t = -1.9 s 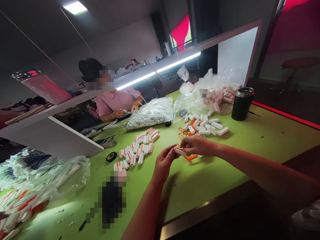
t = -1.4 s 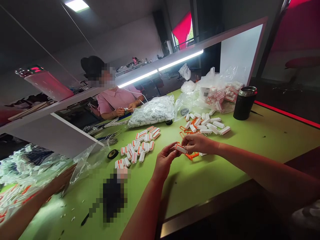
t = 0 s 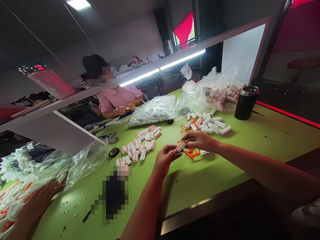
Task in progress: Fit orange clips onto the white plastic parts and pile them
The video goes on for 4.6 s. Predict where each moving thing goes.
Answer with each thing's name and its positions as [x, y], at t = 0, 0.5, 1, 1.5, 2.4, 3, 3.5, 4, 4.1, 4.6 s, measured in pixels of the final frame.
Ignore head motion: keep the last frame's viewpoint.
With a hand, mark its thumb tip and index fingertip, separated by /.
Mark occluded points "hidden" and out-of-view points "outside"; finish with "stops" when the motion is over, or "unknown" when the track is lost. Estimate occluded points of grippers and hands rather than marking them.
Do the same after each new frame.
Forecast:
white plastic part with orange clip: [181, 146] [184, 149] [183, 148] [174, 145] [161, 151] [156, 154] stops
white plastic part: hidden hidden hidden hidden [199, 143] [193, 144] [182, 145] [182, 148] [182, 148] [180, 147]
orange clip: hidden hidden hidden hidden hidden hidden [187, 137] [181, 145] stops
left hand: [178, 149]/[176, 148] [182, 152]/[180, 150] [180, 151]/[181, 148] [172, 147]/[172, 146] [170, 148]/[170, 147] [182, 151]/[181, 146] [180, 148]/[180, 144] [178, 148]/[180, 146] stops
right hand: [187, 146]/[183, 142] [187, 147]/[184, 146] [183, 145]/[184, 145] [186, 148]/[187, 148] [204, 138]/[198, 141] [197, 144]/[196, 142] [188, 137]/[186, 139] [186, 144]/[184, 146] [185, 147]/[184, 147] [184, 148]/[185, 149]

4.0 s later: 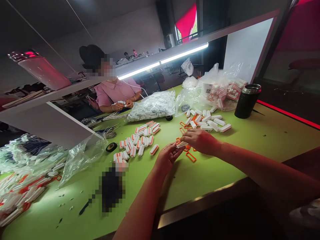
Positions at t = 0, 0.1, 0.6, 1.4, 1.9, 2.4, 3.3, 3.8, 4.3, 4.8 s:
white plastic part: [181, 145] [180, 145] [178, 144] [179, 141] [179, 142] [181, 143] [181, 145] [181, 146] [161, 147] hidden
orange clip: [179, 141] [179, 141] [178, 142] [178, 140] [179, 142] [181, 143] [182, 144] [181, 146] [162, 147] hidden
left hand: [177, 144]/[179, 143] [175, 143]/[178, 143] [176, 146]/[177, 141] [176, 146]/[175, 141] [178, 148]/[177, 142] [178, 146]/[177, 139] [182, 149]/[181, 142] [183, 150]/[183, 143] [158, 145]/[160, 142] [164, 143]/[164, 139]
right hand: [185, 141]/[182, 143] [184, 143]/[183, 144] [183, 145]/[183, 146] [185, 137]/[186, 139] [186, 136]/[183, 137] [187, 141]/[187, 142] [184, 143]/[185, 145] [184, 144]/[184, 146] [192, 135]/[193, 137] [204, 148]/[203, 149]

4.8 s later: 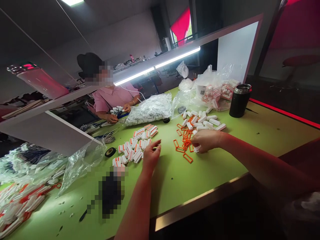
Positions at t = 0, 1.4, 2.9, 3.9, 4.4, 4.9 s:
white plastic part: [198, 148] [167, 143] [177, 147] stops
orange clip: [188, 158] [186, 154] [177, 146] [175, 144] [176, 144] [177, 147]
left hand: [161, 145]/[161, 141] [164, 144]/[165, 140] [174, 150]/[177, 143] [172, 150]/[173, 143] [174, 150]/[174, 143] [176, 152]/[176, 141]
right hand: [201, 149]/[200, 149] [193, 157]/[192, 159] [182, 146]/[182, 145] [182, 139]/[182, 141] [183, 140]/[181, 141] [181, 144]/[180, 144]

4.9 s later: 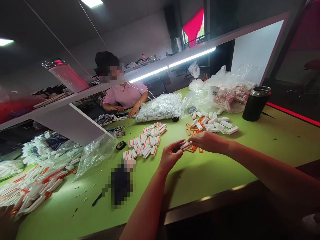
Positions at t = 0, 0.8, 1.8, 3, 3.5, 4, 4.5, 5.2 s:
white plastic part: [186, 145] [183, 142] [186, 144] [185, 142] [171, 141] [150, 142] hidden hidden
orange clip: [186, 146] [183, 143] [186, 144] [185, 142] [172, 141] [151, 142] hidden hidden
white plastic part: hidden hidden hidden hidden hidden [203, 136] [184, 142] [181, 144]
left hand: [185, 151]/[185, 140] [179, 148]/[180, 139] [183, 151]/[187, 142] [185, 148]/[184, 138] [169, 143]/[170, 139] [155, 143]/[154, 139] [179, 144]/[181, 138] [177, 144]/[179, 139]
right hand: [191, 143]/[190, 143] [188, 143]/[184, 139] [192, 142]/[185, 139] [190, 148]/[181, 136] [201, 130]/[197, 130] [204, 136]/[203, 132] [190, 141]/[187, 139] [198, 144]/[197, 147]

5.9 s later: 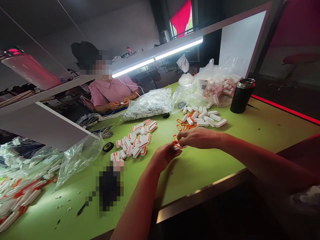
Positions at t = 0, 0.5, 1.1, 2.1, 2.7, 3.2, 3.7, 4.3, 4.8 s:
left hand: [174, 141]/[178, 143] [172, 143]/[176, 139] [172, 143]/[175, 139] [171, 144]/[175, 139] [171, 145]/[173, 138] [173, 146]/[172, 137] [176, 146]/[175, 138] stops
right hand: [184, 143]/[184, 148] [181, 144]/[181, 139] [181, 138]/[180, 142] [181, 139]/[180, 143] [179, 137]/[179, 138] [181, 136]/[181, 137] [180, 138]/[181, 141] [180, 136]/[181, 137] [181, 136]/[181, 138]

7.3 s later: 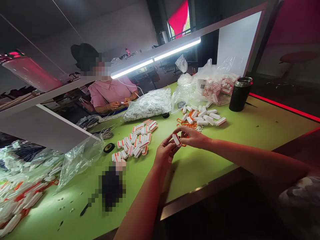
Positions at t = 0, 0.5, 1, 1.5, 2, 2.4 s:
white plastic part: [176, 140] [175, 139] [135, 139] hidden hidden hidden
orange clip: [177, 140] [176, 139] [135, 139] hidden hidden hidden
left hand: [177, 143]/[174, 134] [175, 140]/[175, 135] [141, 138]/[136, 134] [142, 140]/[140, 135] [165, 140]/[164, 136] [165, 140]/[165, 137]
right hand: [180, 141]/[174, 135] [179, 141]/[173, 135] [182, 142]/[183, 142] [185, 124]/[183, 125] [208, 112]/[202, 113] [206, 121]/[206, 118]

